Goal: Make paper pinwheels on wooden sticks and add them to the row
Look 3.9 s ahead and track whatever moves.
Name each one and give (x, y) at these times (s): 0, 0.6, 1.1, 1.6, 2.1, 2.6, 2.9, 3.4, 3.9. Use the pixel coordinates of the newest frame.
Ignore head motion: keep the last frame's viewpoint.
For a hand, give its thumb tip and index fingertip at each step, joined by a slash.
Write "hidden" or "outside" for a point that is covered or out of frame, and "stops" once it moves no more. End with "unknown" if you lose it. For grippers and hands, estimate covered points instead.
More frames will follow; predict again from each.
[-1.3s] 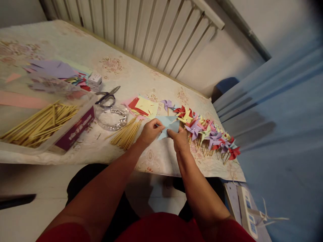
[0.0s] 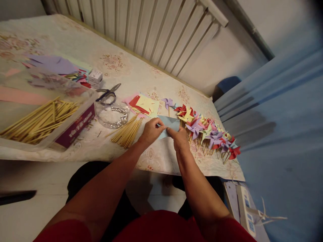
light blue paper pinwheel: (168, 126) (168, 125) (168, 127) (168, 135) (168, 136) (174, 129) (178, 126) (176, 126) (174, 127)
left hand: (165, 127)/(162, 127) (167, 129)/(166, 125) (168, 130)/(168, 126) (167, 137)/(169, 134) (166, 139)/(168, 136) (168, 127)/(168, 118) (165, 133)/(174, 128) (168, 131)/(169, 131) (169, 129)/(167, 131)
right hand: (168, 128)/(169, 128) (168, 127)/(170, 126) (171, 127)/(171, 125) (170, 134)/(171, 134) (169, 137)/(169, 137) (175, 129)/(175, 127) (180, 125)/(180, 123) (177, 125)/(177, 123) (173, 127)/(174, 126)

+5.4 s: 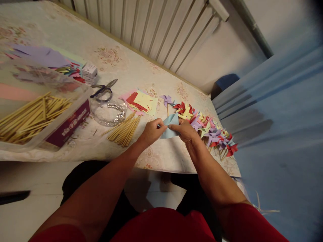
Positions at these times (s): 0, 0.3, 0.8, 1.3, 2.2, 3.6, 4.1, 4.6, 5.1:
left hand: (166, 127)/(163, 130) (165, 126)/(162, 130) (166, 127)/(163, 126) (167, 126)/(165, 122) (165, 125)/(165, 121) (167, 127)/(166, 126) (167, 128)/(166, 129) stops
right hand: (168, 127)/(168, 125) (167, 129)/(167, 125) (168, 125)/(168, 124) (166, 124)/(168, 123) (179, 126)/(177, 129) (170, 135)/(170, 129) (169, 132)/(170, 135) stops

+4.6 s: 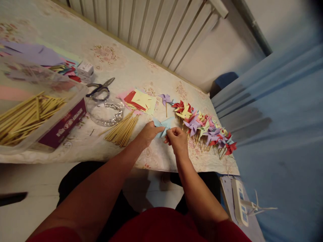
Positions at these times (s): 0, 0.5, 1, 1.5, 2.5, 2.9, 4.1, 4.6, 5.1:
light blue paper pinwheel: (166, 126) (165, 126) (165, 127) (166, 128) (169, 132) (168, 132) (169, 133) (167, 128) (165, 129)
right hand: (167, 130)/(169, 134) (167, 130)/(168, 133) (166, 130)/(167, 134) (177, 126)/(177, 129) (167, 132)/(168, 130) (167, 132)/(168, 130) (170, 132)/(171, 134) (168, 126)/(169, 129) (166, 127)/(167, 129)

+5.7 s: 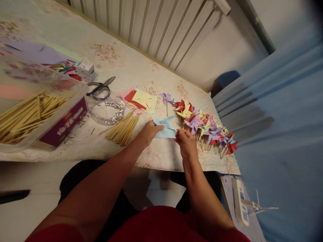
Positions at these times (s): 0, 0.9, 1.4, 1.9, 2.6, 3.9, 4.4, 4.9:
light blue paper pinwheel: (166, 128) (165, 127) (165, 127) (166, 127) (166, 127) (165, 127) (157, 121) (157, 118)
left hand: (167, 127)/(167, 125) (166, 127)/(166, 125) (167, 129)/(167, 127) (168, 129)/(169, 127) (167, 130)/(168, 127) (167, 129)/(167, 128) (159, 122)/(159, 119) (158, 120)/(158, 119)
right hand: (180, 130)/(178, 131) (170, 135)/(168, 132) (169, 131)/(169, 135) (169, 130)/(169, 134) (168, 130)/(168, 134) (163, 148)/(161, 148) stops

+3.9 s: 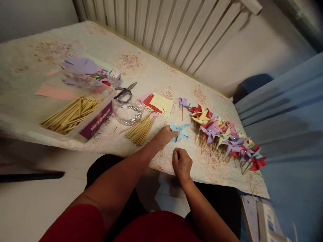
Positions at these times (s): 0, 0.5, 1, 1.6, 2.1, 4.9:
light blue paper pinwheel: (180, 131) (172, 124) (172, 122) (171, 120) (174, 123) hidden
left hand: (182, 133)/(181, 131) (174, 125)/(175, 122) (173, 123)/(173, 122) (173, 121)/(173, 120) (175, 125)/(176, 123) unknown
right hand: (176, 151)/(174, 151) (176, 151)/(174, 151) (176, 151)/(173, 151) (176, 151)/(173, 151) (190, 136)/(190, 135) (130, 113)/(129, 113)

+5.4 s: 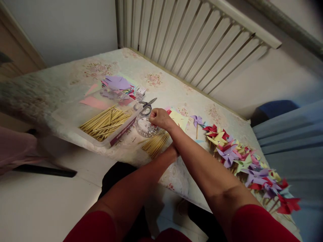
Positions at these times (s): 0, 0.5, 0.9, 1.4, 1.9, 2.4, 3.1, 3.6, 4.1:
right hand: (152, 121)/(151, 121) (180, 155)/(179, 157) (191, 172)/(189, 175) (192, 170)/(190, 172) (192, 169)/(190, 172) (192, 170)/(190, 172) (193, 169)/(191, 171) (193, 169)/(192, 172) (190, 169)/(190, 172)

